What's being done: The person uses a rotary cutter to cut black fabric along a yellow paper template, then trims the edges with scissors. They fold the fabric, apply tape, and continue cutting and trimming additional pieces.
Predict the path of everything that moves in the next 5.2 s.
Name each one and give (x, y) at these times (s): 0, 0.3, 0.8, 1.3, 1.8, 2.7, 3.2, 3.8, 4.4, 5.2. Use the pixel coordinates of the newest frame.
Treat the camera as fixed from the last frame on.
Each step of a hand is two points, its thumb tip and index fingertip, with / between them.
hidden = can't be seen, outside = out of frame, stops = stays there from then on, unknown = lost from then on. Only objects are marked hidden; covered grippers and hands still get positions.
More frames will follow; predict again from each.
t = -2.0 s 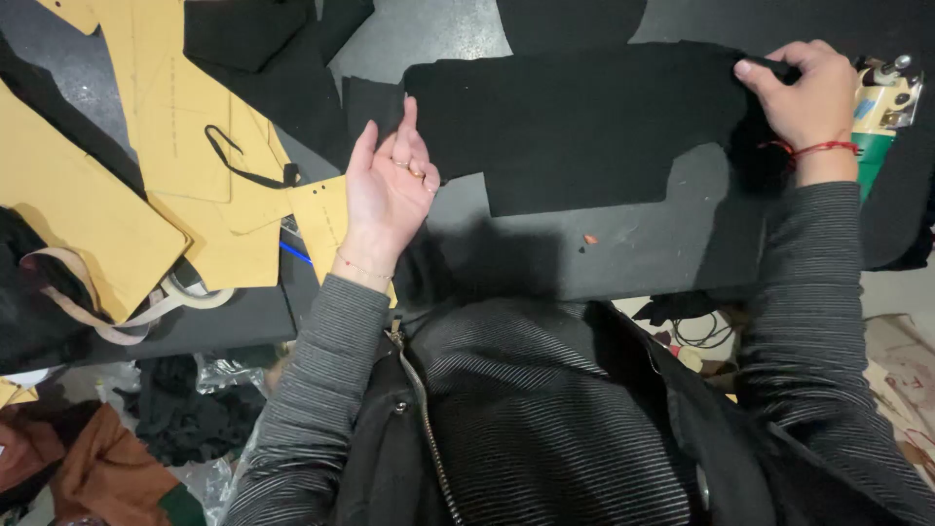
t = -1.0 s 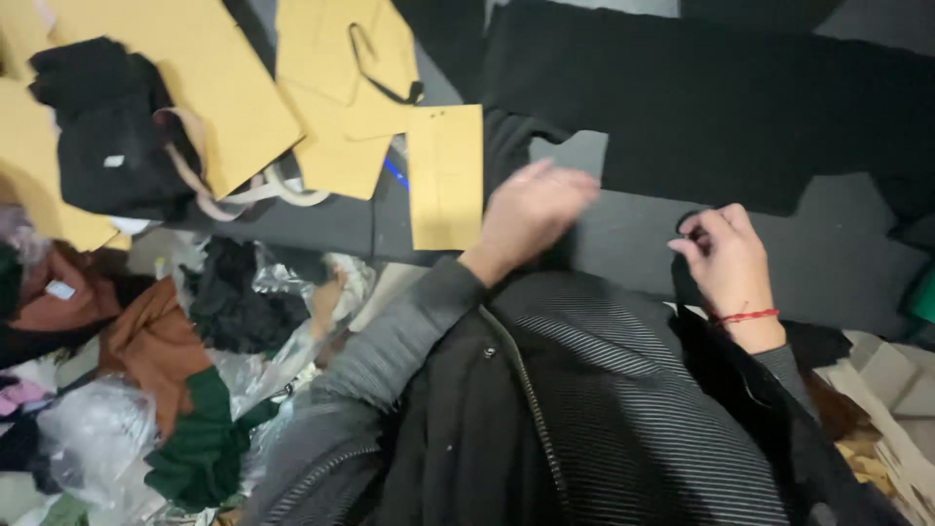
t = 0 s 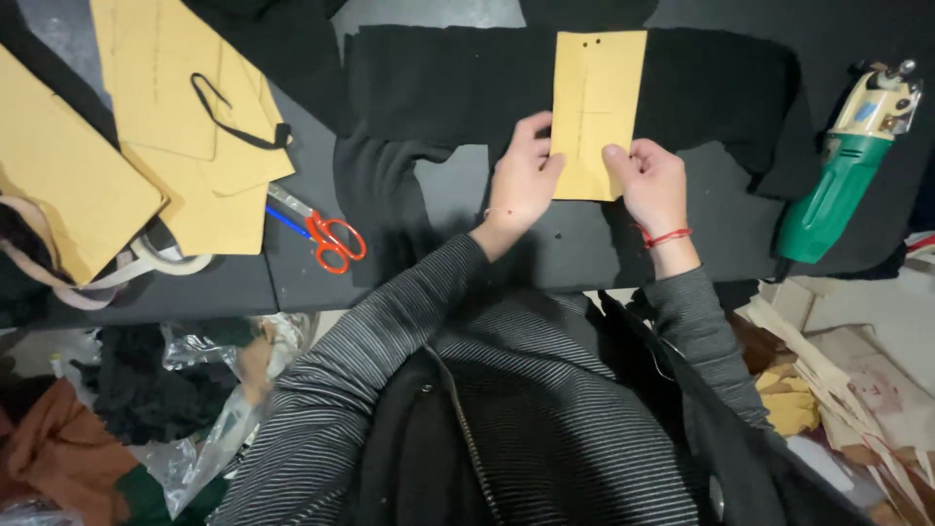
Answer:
small yellow paper template: (596, 114) (588, 95) (568, 86) (570, 94) (568, 91) (565, 100) (576, 76) (571, 81) (305, 91) (305, 91)
green electric rotary cutter: (847, 167) (847, 167) (847, 167) (847, 167) (847, 167) (847, 167) (847, 167) (847, 167) (840, 100) (574, 294)
small orange tailor's chalk: hidden hidden hidden (626, 41) (610, 47) (581, 117) (506, 116) outside (652, 184) (652, 184)
left hand: (562, 150)/(548, 119) (562, 148)/(577, 105) (585, 176)/(590, 84) (573, 173)/(599, 63) (574, 177)/(596, 56) (582, 178)/(588, 143) (599, 171)/(594, 160) (582, 148)/(589, 120) (261, 104)/(185, 83) (508, 208)/(507, 197)
right hand: (610, 148)/(608, 154) (596, 144)/(603, 157) (646, 138)/(649, 130) (628, 57)/(634, 43) (614, 57)/(620, 53) (598, 131)/(601, 119) (525, 133)/(517, 128) outside (806, 137)/(881, 97) (554, 303)/(574, 280)

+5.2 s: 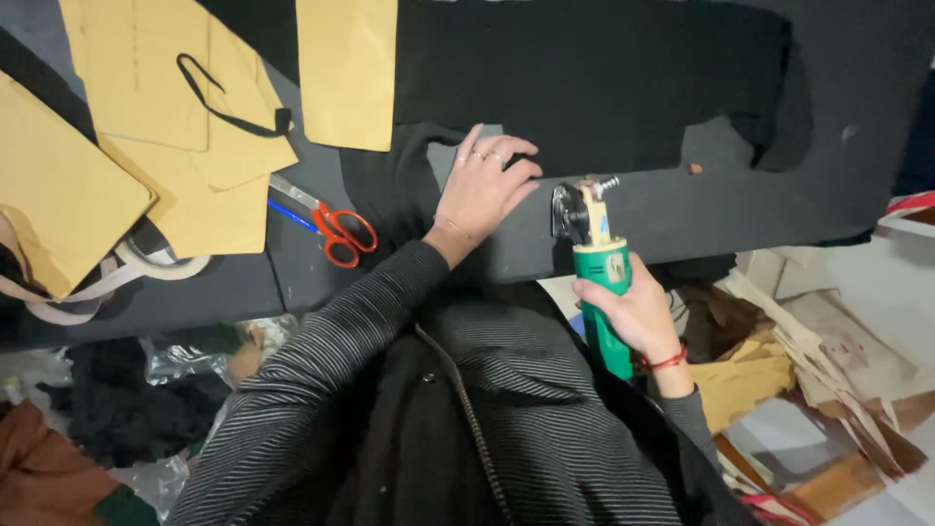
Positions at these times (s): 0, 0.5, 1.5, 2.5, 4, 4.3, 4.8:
green electric rotary cutter: (602, 270) (559, 238) (558, 130) (547, 209) (617, 187) (618, 155) (616, 103)
left hand: (530, 185)/(529, 173) (526, 180)/(525, 176) (515, 175)/(523, 173) (376, 6)/outside (550, 205)/(574, 184) stops
right hand: (579, 281)/(595, 259) (552, 249)/(574, 231) (565, 143)/(581, 133) (548, 240)/(555, 195) (603, 211)/(616, 196) (607, 180)/(620, 167) (610, 131)/(623, 120)

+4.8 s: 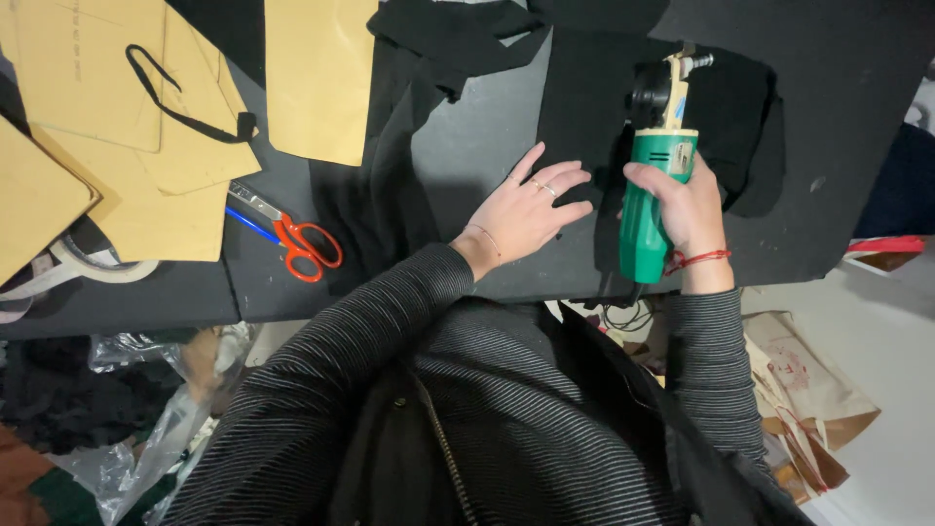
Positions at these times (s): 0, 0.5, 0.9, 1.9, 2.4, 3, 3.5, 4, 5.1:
green electric rotary cutter: (660, 164) (674, 117) (745, 91) (695, 15) outside (773, 155) (749, 197) hidden hidden
red-handled scissors: (286, 232) (286, 232) (286, 232) (286, 232) (286, 232) (286, 232) (286, 232) (379, 195) (339, 359)
small black fabric rectangle: hidden hidden (592, 111) (592, 111) (592, 111) (555, 154) (489, 194) (168, 198) (202, 145)
left hand: (556, 232)/(584, 209) (563, 211)/(579, 197) (568, 211)/(571, 204) (559, 210)/(576, 195) (563, 202)/(581, 188) (537, 158)/(517, 102) (457, 197)/(487, 178) (106, 251)/(105, 202) (168, 199)/(176, 165)
right hand: (634, 169)/(647, 157) (648, 124)/(657, 116) (736, 127)/(741, 70) (705, 64)/(684, 2) (665, 57)/outside (727, 177)/(796, 150) (702, 172)/(760, 150) (396, 234)/(393, 184) (402, 421)/(375, 366)

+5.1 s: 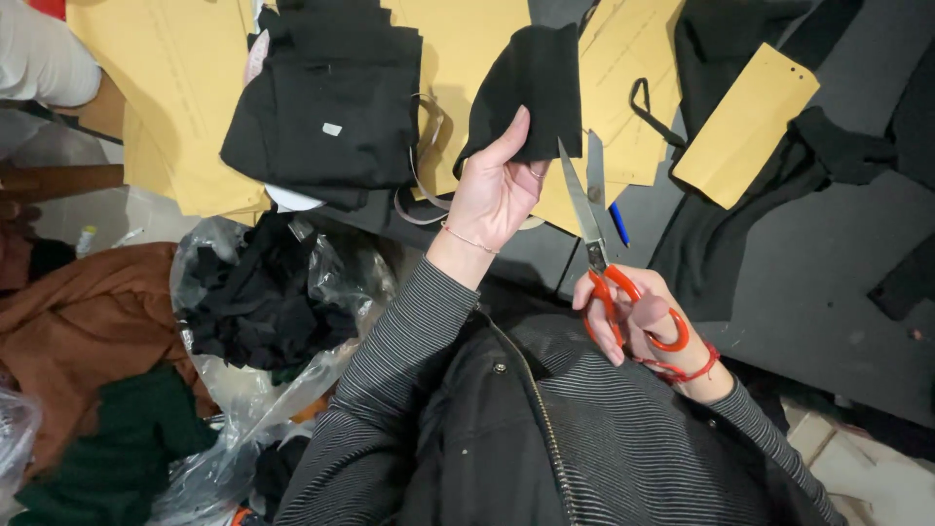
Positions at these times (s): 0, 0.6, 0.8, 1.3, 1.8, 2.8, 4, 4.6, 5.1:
small yellow paper template: (747, 126) (747, 126) (747, 126) (747, 126) (747, 126) (747, 126) outside (477, 33) (477, 33)
green electric rotary cutter: hidden hidden hidden hidden hidden outside (864, 330) (905, 396) (914, 383)
red-handled scissors: (599, 263) (612, 252) (623, 221) (643, 218) (663, 214) (605, 215) (460, 169) stops
notched black fabric panel: (906, 281) (906, 281) (906, 281) (906, 281) (906, 281) (906, 281) (906, 281) (906, 281) outside
small black fabric rectangle: (529, 99) (553, 106) (564, 109) (587, 127) (601, 148) (323, 104) hidden hidden hidden
left hand: (515, 114)/(535, 95) (540, 123)/(565, 106) (554, 134)/(576, 125) (578, 157)/(599, 155) (589, 176)/(612, 174) (328, 137)/(282, 121) (417, 70)/(411, 73) (613, 146)/(636, 123) (879, 300)/outside
right hand: (673, 308)/(582, 304) (665, 302)/(578, 289) (693, 286)/(579, 255) (700, 286)/(604, 256) (708, 277)/(614, 250) (593, 252)/(608, 225) (813, 328)/(879, 325) (867, 336)/(928, 340) outside

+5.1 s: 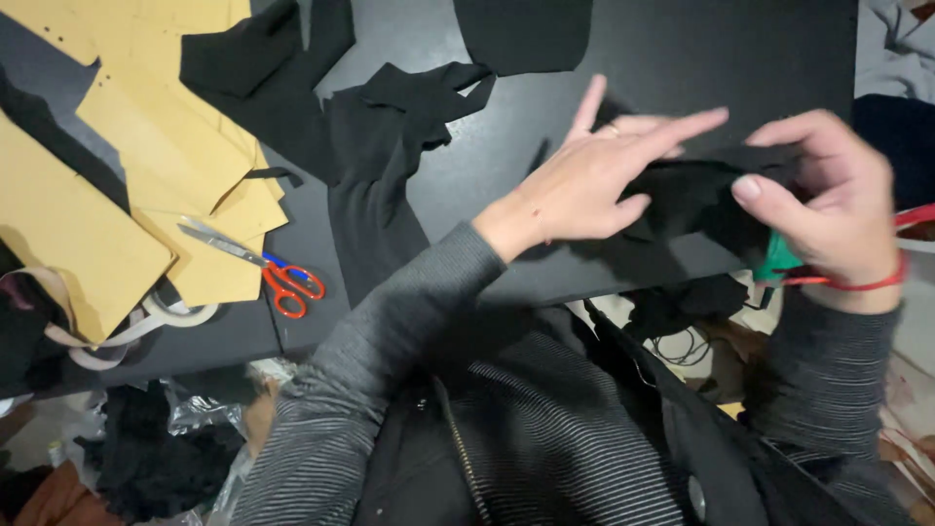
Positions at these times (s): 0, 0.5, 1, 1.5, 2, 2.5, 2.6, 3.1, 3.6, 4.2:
notched black fabric panel: (701, 190) (691, 117) (474, 259) (88, 490) hidden hidden hidden hidden hidden hidden
oblong black fabric piece: (373, 212) (373, 212) (373, 212) (373, 212) (369, 231) (437, 221) (434, 205) (477, 208) (475, 180) (507, 172)
large pointed black fabric piece: (270, 76) (270, 76) (270, 76) (270, 76) (270, 76) (270, 76) (270, 76) (270, 76) (270, 76) (192, 122)
left hand: (645, 198)/(711, 119) (491, 166)/(483, 144) (501, 256)/(490, 195) (154, 456)/(93, 523) (374, 260)/(343, 242) (412, 271)/(417, 204) (406, 284)/(410, 198) (434, 302)/(434, 205) (427, 253)/(418, 228) (309, 153)/(289, 147)
right hand: (748, 177)/(755, 149) (868, 117)/(869, 85) (513, 329)/(482, 323) (635, 187)/(681, 150) (583, 188)/(575, 179) (487, 150)/(453, 155) (503, 149)/(472, 141) (568, 163)/(539, 150) (540, 199)/(530, 211) (525, 228)/(550, 239)

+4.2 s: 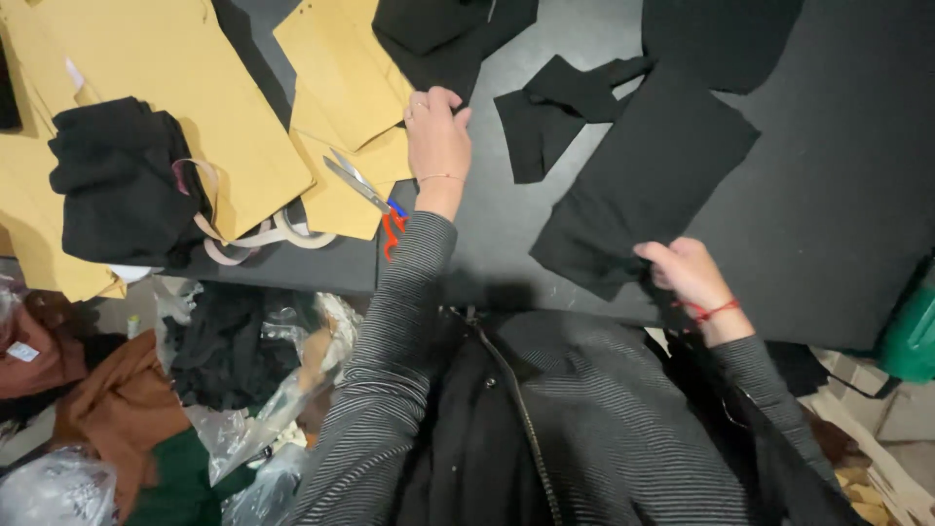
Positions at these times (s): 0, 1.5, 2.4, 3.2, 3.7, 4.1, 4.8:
oblong black fabric piece: (650, 183) (782, 169) stops
large pointed black fabric piece: (446, 41) (586, 174) (683, 201) (691, 200) (684, 195) (690, 194) (695, 226)
left hand: (466, 114)/(452, 103) (532, 215)/(517, 185) (531, 187)/(587, 186) (547, 157)/(558, 140) (499, 131)/(493, 133) (504, 131)/(499, 136) (657, 232)/(639, 229)
right hand: (643, 244)/(667, 262) (602, 242)/(621, 244) (850, 252)/(816, 242) (832, 211)/(795, 153) (889, 219)/(882, 187) (880, 207)/(855, 182) (737, 219)/(717, 160)

